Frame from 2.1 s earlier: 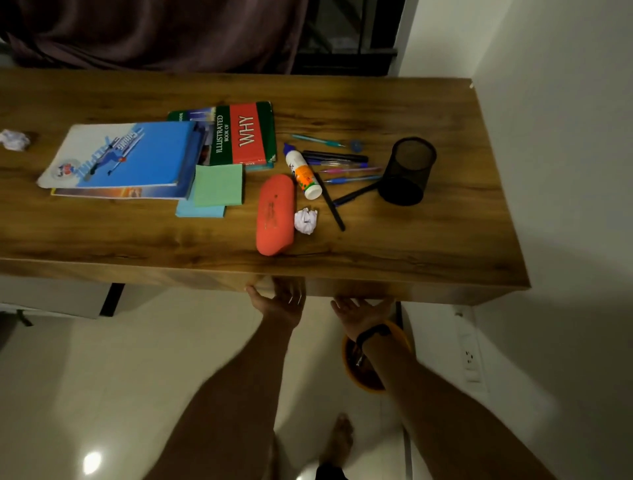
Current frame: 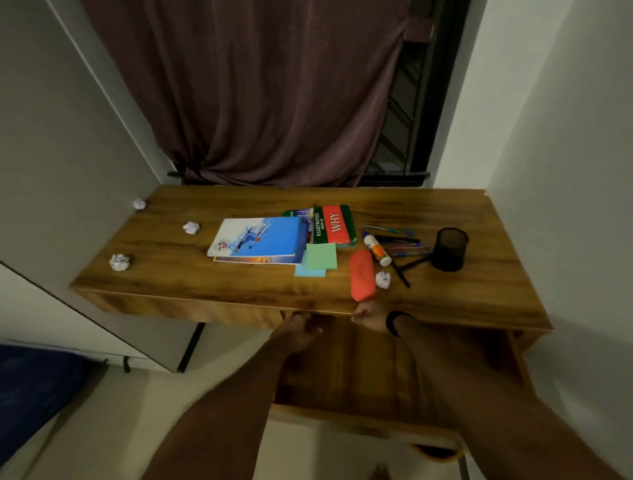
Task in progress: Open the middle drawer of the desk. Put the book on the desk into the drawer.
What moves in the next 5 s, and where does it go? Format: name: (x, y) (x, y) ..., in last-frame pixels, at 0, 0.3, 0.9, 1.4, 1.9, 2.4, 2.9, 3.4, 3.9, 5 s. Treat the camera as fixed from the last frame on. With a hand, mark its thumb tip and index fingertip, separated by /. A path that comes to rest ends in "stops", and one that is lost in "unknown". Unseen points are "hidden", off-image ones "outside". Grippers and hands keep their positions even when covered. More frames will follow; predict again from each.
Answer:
blue and white Alpine notebook: (255, 238) (255, 238) (255, 238) (252, 240) (252, 229) (307, 260) (362, 371) (347, 388) (330, 371) (297, 358)
left hand: (325, 330)/(316, 316) (291, 302)/(285, 287) (252, 239)/(249, 231) (251, 245)/(253, 214) (247, 208)/(236, 210) (289, 251)/(291, 257) (288, 363)/(275, 353) (282, 393)/(273, 385) (277, 404)/(272, 398) (257, 250)/(252, 235)
right hand: (351, 320)/(358, 326) (322, 294)/(326, 300) (272, 250)/(288, 235) (277, 259)/(285, 245) (275, 238)/(304, 246) (325, 253)/(327, 250) (371, 355)/(372, 351) (356, 369)/(365, 360) (340, 366)/(362, 359) (267, 256)/(269, 259)

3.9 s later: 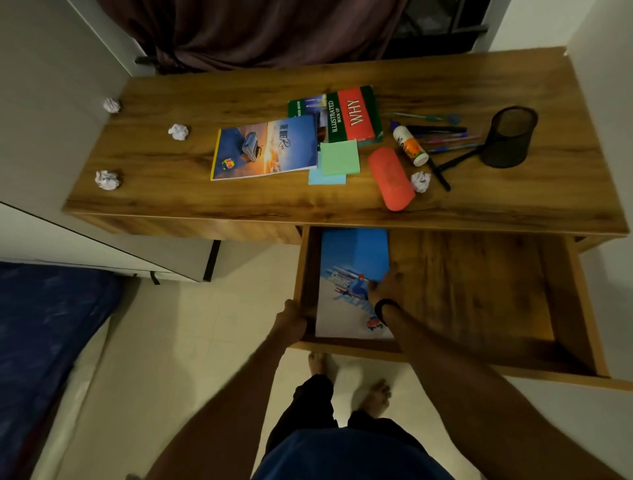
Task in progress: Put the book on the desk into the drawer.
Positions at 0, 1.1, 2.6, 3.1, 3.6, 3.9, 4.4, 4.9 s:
blue and white Alpine notebook: (353, 283) (319, 278) (319, 278) (319, 278) hidden hidden hidden hidden
notebook with sunset car cover: (265, 147) (265, 147) (397, 312) (367, 293) (343, 277) (344, 282) stops
left hand: (302, 320)/(296, 313) (260, 155)/(252, 135) (312, 280)/(303, 257) unknown
right hand: (365, 278)/(387, 269) (273, 162)/(276, 165) (406, 271)/(399, 276) unknown

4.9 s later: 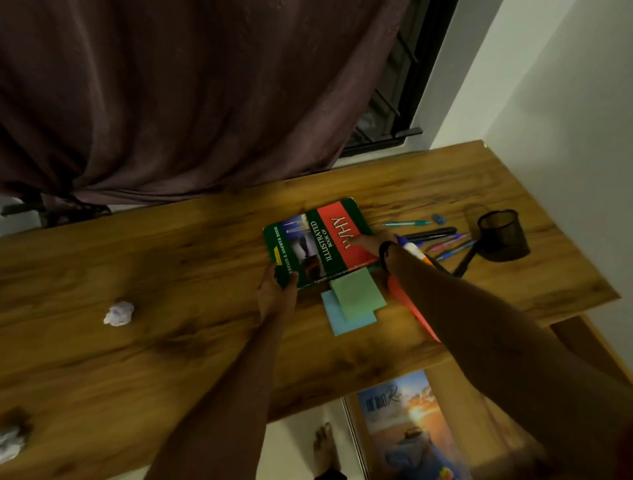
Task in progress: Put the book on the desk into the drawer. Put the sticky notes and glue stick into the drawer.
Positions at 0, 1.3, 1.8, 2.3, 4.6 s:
green and red WHY book: (321, 242) (537, 416) (493, 398) (483, 412) (483, 411)
green and blue sticky notes: (355, 297) (355, 297) (355, 297) (355, 297) (352, 315)
left hand: (295, 274)/(277, 263) (487, 419)/(481, 422) outside outside/(457, 471) (341, 323)/(340, 322)
right hand: (340, 240)/(360, 236) (592, 418)/(562, 394) (527, 398)/(512, 388) (508, 420)/(498, 373) (359, 318)/(363, 308)

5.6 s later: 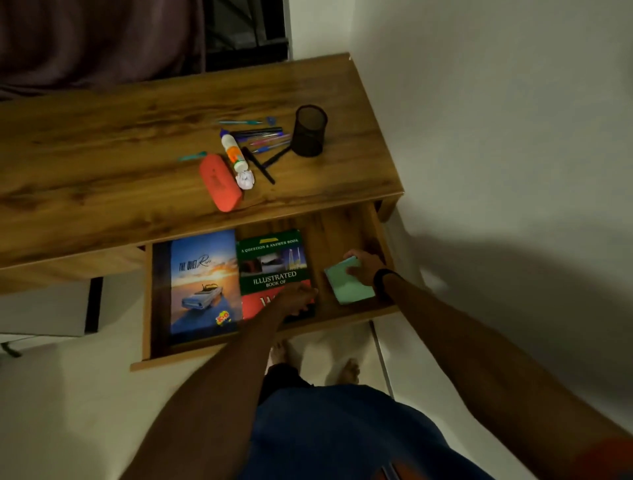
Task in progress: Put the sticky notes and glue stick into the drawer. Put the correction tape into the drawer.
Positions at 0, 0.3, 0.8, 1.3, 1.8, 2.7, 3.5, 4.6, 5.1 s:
green and blue sticky notes: (348, 280) (350, 289) (365, 279) (375, 276) (361, 292) stops
white and orange glue bottle: (233, 151) (233, 151) (233, 151) (233, 151) (233, 151) (226, 146) (289, 152) hidden (337, 288)
left hand: (315, 291)/(316, 298) (317, 295)/(315, 299) (313, 303)/(311, 306) (307, 302)/(300, 298) (283, 247)/(277, 231) (196, 198)/(186, 180) (216, 219)/(195, 204) (299, 293)/(289, 277) (279, 271)/(277, 254)
right hand: (347, 270)/(348, 258) (362, 280)/(362, 269) (333, 296)/(325, 276) (339, 297)/(332, 273) (303, 229)/(302, 210) (220, 158)/(235, 141) (280, 167)/(292, 153) (326, 289)/(320, 273) (303, 258)/(297, 245)

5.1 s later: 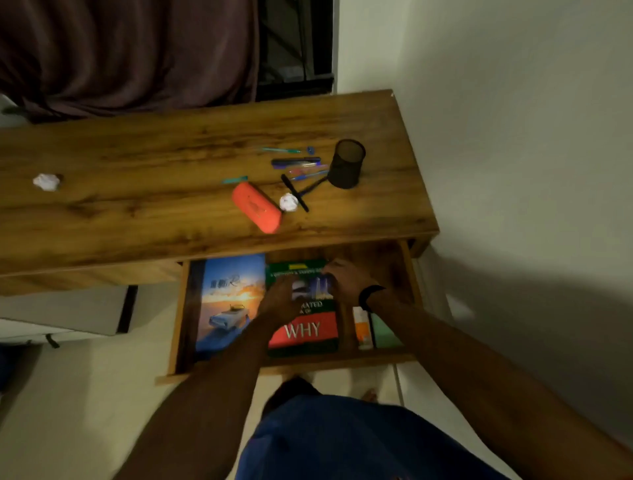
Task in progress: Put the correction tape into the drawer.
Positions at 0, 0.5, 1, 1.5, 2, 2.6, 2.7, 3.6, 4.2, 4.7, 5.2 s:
slim teal correction tape: (234, 180) (234, 180) (234, 180) (227, 160) (254, 155) (289, 148) (283, 151) hidden hidden hidden hidden
small blue sharpener: (311, 150) (311, 150) (311, 150) (311, 150) (311, 148) (294, 146) (282, 152) hidden hidden hidden hidden
left hand: (304, 300)/(303, 282) (223, 234)/(214, 208) (227, 218)/(214, 200) (228, 218)/(214, 200) (231, 192)/(226, 180) (223, 175)/(224, 174) (230, 166)/(230, 166) (324, 312)/(325, 302) (337, 316)/(340, 312) (339, 307)/(337, 305) (310, 341)/(310, 332)
right hand: (329, 289)/(324, 275) (233, 197)/(235, 184) (229, 187)/(236, 173) (235, 162)/(235, 158) (301, 154)/(309, 143) (278, 148)/(290, 143) (268, 154)/(278, 151) (354, 283)/(350, 284) (352, 318)/(352, 312) (355, 318)/(351, 309) (339, 310)/(348, 307)

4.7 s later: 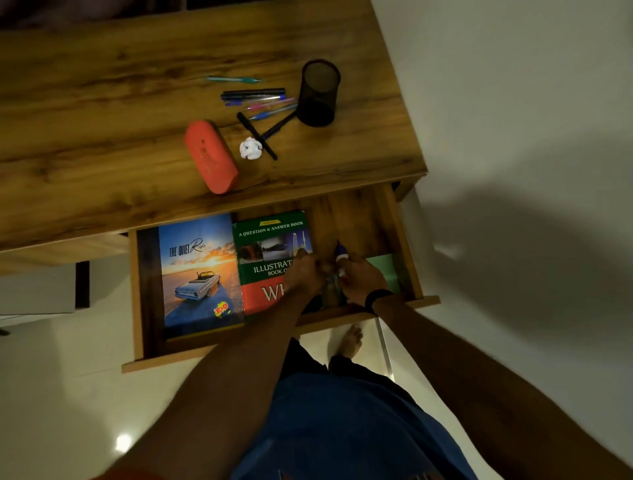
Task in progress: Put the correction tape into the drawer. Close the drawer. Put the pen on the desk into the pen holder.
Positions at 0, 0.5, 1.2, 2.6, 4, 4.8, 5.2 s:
wooden desk drawer: (272, 269) (272, 269) (272, 289) (280, 211) hidden hidden hidden
black mesh pen holder: (318, 93) (318, 93) (318, 93) (318, 93) (328, 90) (383, 103) (382, 102)
left hand: (323, 266)/(320, 264) (295, 308)/(295, 298) (189, 349)/(244, 327) (224, 176)/(241, 204) (283, 80)/(279, 84) (331, 119)/(331, 114) (251, 101)/(254, 101)
right hand: (342, 276)/(336, 266) (325, 271)/(333, 265) (328, 314)/(311, 300) (266, 184)/(270, 202) (309, 87)/(354, 73) (353, 113)/(403, 108) (263, 131)/(275, 131)

